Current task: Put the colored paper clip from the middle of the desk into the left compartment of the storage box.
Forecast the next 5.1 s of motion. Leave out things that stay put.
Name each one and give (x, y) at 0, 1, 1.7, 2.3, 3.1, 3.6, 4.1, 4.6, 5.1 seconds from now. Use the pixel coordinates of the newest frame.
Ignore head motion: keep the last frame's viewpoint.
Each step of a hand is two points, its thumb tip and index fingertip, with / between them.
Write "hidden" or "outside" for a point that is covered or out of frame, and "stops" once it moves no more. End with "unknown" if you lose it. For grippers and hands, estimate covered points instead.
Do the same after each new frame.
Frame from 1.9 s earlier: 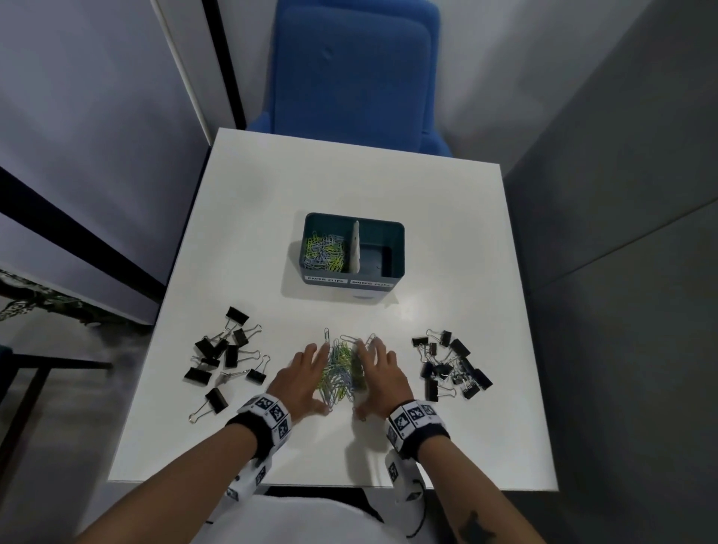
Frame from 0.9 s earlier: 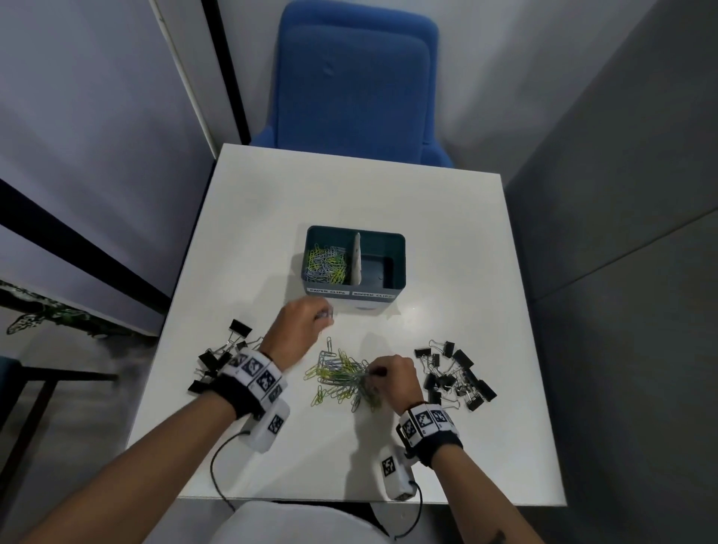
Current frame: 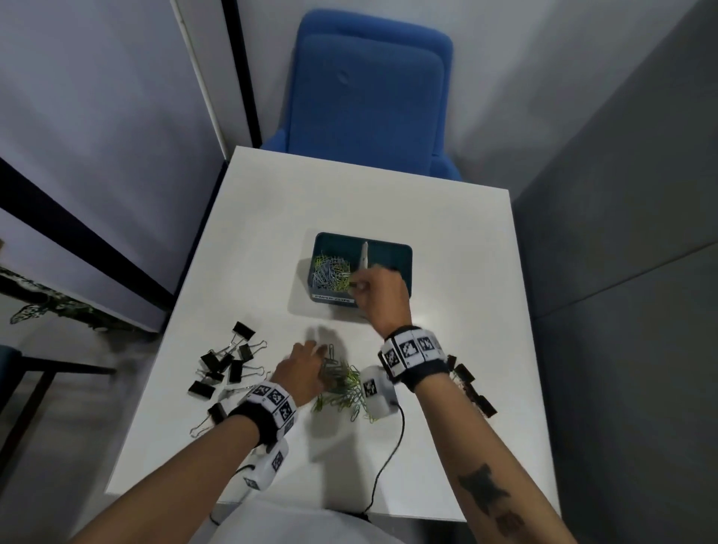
pinch of colored paper clips: hidden hidden hidden hidden hidden (341, 384) (344, 325) (332, 276) hidden
left hand: (326, 381)/(324, 347) (326, 393)/(332, 388) (343, 270)/(345, 256) (311, 409)/(310, 376) (342, 422)/(334, 355) (331, 394)/(335, 383) (341, 333)/(344, 328) (327, 289)/(329, 281) (313, 410)/(303, 382)
right hand: (355, 291)/(351, 287) (363, 401)/(358, 396) (359, 339)/(358, 339) (354, 344)/(357, 323) (347, 423)/(360, 359) (360, 390)/(361, 382) (365, 394)/(363, 393) (369, 303)/(362, 302) (367, 368)/(374, 344)

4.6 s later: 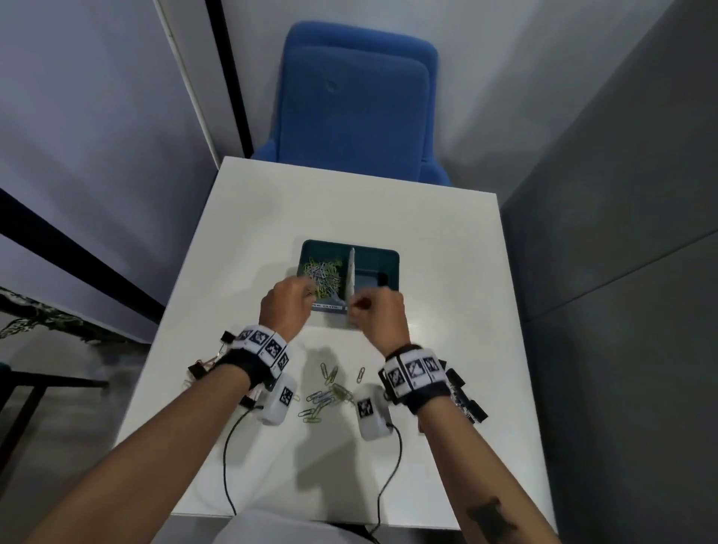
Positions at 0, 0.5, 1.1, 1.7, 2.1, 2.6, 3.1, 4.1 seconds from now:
pile of colored paper clips: (325, 396) (325, 396) (337, 391) (341, 398) (329, 403) (329, 403) (329, 403) (334, 408)
pinch of colored paper clips: hidden hidden hidden (345, 397) (355, 390) (358, 370) (341, 282) hidden
left hand: (312, 296)/(315, 288) (301, 419)/(292, 391) (329, 408)/(323, 372) (324, 410)/(324, 403) (318, 384)/(319, 377) (322, 277)/(319, 266) (298, 394)/(308, 377) (304, 431)/(305, 413)
right hand: (354, 309)/(347, 309) (355, 375)/(362, 350) (351, 416)/(361, 376) (349, 408)/(346, 395) (355, 399)/(356, 399) (358, 379)/(358, 374) (346, 285)/(342, 282) (361, 430)/(360, 413)

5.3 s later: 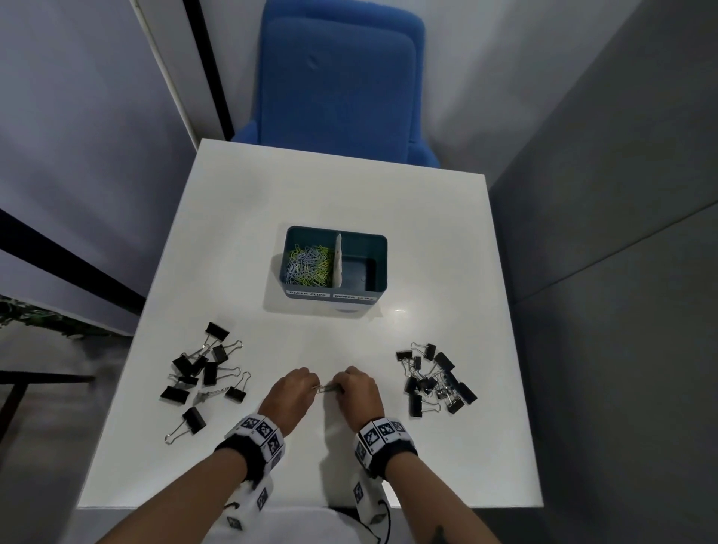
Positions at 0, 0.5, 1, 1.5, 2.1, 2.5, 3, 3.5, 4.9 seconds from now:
pile of colored paper clips: (329, 388) (316, 396) (316, 396) (316, 396) (319, 395) (317, 398) hidden hidden hidden
bunch of black binder clips: (434, 379) (434, 379) (434, 379) (434, 379) (434, 379) (434, 379) (434, 379) (434, 379) (421, 371)
left hand: (309, 394)/(310, 397) (318, 309)/(320, 307) (295, 275)/(299, 274) (300, 405)/(298, 388) (292, 445)/(298, 428) (301, 410)/(301, 413) (300, 398)/(304, 397) (307, 267)/(310, 265) (325, 322)/(320, 325)
right hand: (342, 392)/(334, 392) (349, 389)/(346, 389) (337, 300)/(332, 295) (329, 315)/(327, 307) (339, 412)/(329, 407) (335, 395)/(334, 398) (329, 395)/(332, 400) (334, 386)/(333, 391) (399, 369)/(424, 349)

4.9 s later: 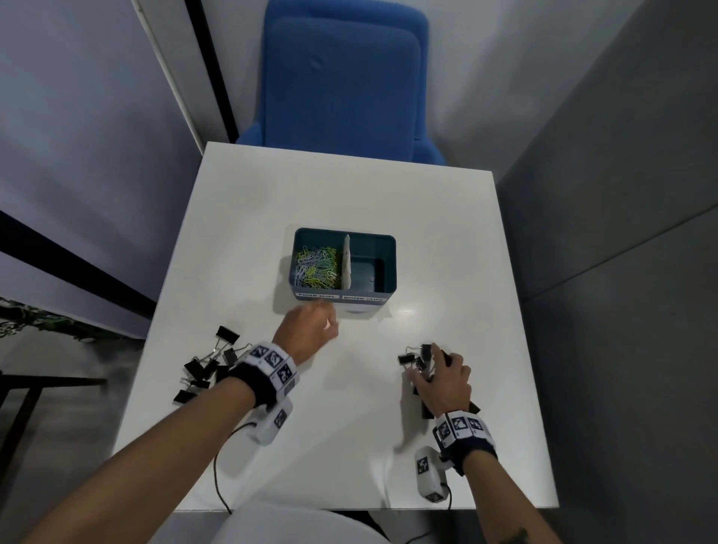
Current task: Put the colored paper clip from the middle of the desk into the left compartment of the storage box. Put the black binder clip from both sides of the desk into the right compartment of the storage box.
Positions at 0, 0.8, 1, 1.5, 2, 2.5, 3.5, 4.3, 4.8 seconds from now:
bunch of black binder clips: (209, 363) (225, 362) (236, 369) (301, 381) (301, 381) (323, 374) (322, 364) (335, 365) hidden
bunch of black binder clips: (432, 372) (395, 379) (390, 381) (363, 388) (360, 387) (343, 373) (351, 372) (360, 368) hidden
left hand: (335, 324)/(331, 328) (256, 371)/(228, 325) (270, 375)/(263, 334) (273, 390)/(255, 342) (263, 428)/(261, 359) (311, 410)/(319, 358) (330, 413)/(321, 355) (326, 377)/(331, 345) (345, 355)/(339, 339)
right hand: (410, 369)/(434, 350) (414, 398)/(453, 372) (380, 387)/(419, 356) (371, 382)/(400, 346) (351, 425)/(380, 355) (351, 397)/(351, 359) (344, 390)/(346, 344) (359, 397)/(359, 353) (380, 366)/(375, 363)

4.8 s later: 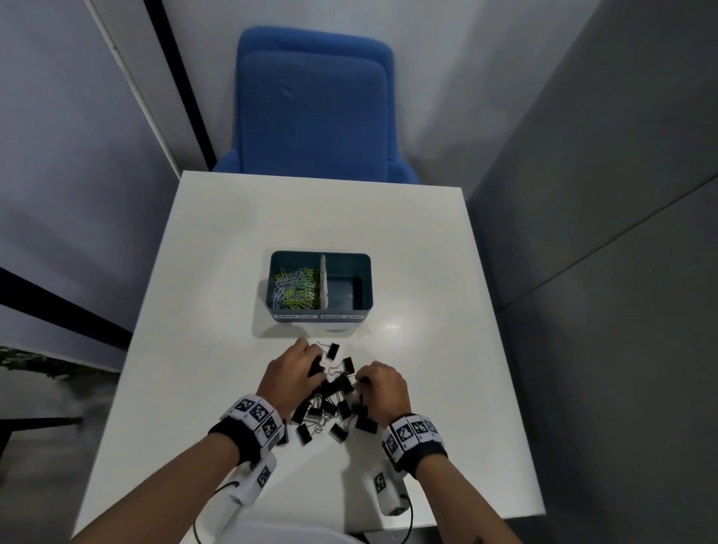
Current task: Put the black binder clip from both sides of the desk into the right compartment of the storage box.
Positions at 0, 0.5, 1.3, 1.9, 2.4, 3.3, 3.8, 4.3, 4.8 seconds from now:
black binder clip: hidden hidden hidden (299, 389) (329, 308) hidden hidden hidden hidden
black binder clip: hidden hidden hidden hidden hidden hidden hidden (378, 383) (375, 311)
left hand: (325, 375)/(319, 358) (336, 296)/(333, 287) (298, 431)/(297, 363) (307, 402)/(300, 380) (336, 312)/(330, 314) (324, 386)/(320, 330) (324, 405)/(332, 359) (318, 383)/(324, 366) (350, 300)/(342, 276)
right hand: (361, 383)/(356, 381) (363, 297)/(362, 298) (336, 405)/(338, 353) (340, 387)/(349, 370) (351, 374)/(352, 379) (357, 400)/(363, 353) (361, 406)/(358, 378) (371, 390)/(369, 384) (372, 316)/(367, 302)

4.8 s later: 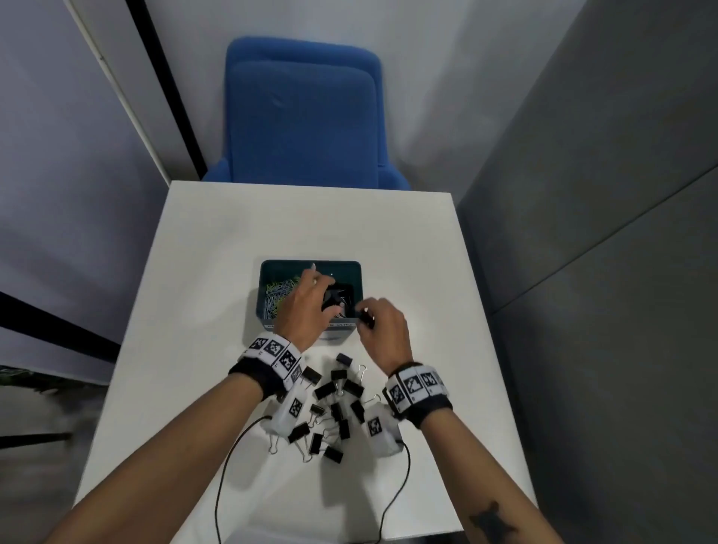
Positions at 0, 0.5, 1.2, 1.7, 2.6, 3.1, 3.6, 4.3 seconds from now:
black binder clip: hidden (353, 389) (352, 392) (358, 313) hidden hidden hidden hidden
black binder clip: hidden hidden hidden hidden hidden (351, 390) (334, 306) hidden
left hand: (340, 309)/(332, 285) (279, 444)/(283, 384) (300, 404)/(302, 382) (333, 319)/(330, 324) (264, 437)/(289, 406) (332, 324)/(337, 306) (309, 421)/(308, 386) (301, 437)/(299, 417)
right hand: (362, 323)/(357, 310) (353, 401)/(348, 357) (350, 401)/(350, 390) (356, 322)/(354, 313) (354, 436)/(344, 413) (347, 397)/(350, 386) (332, 309)/(333, 295) (354, 401)/(354, 386)

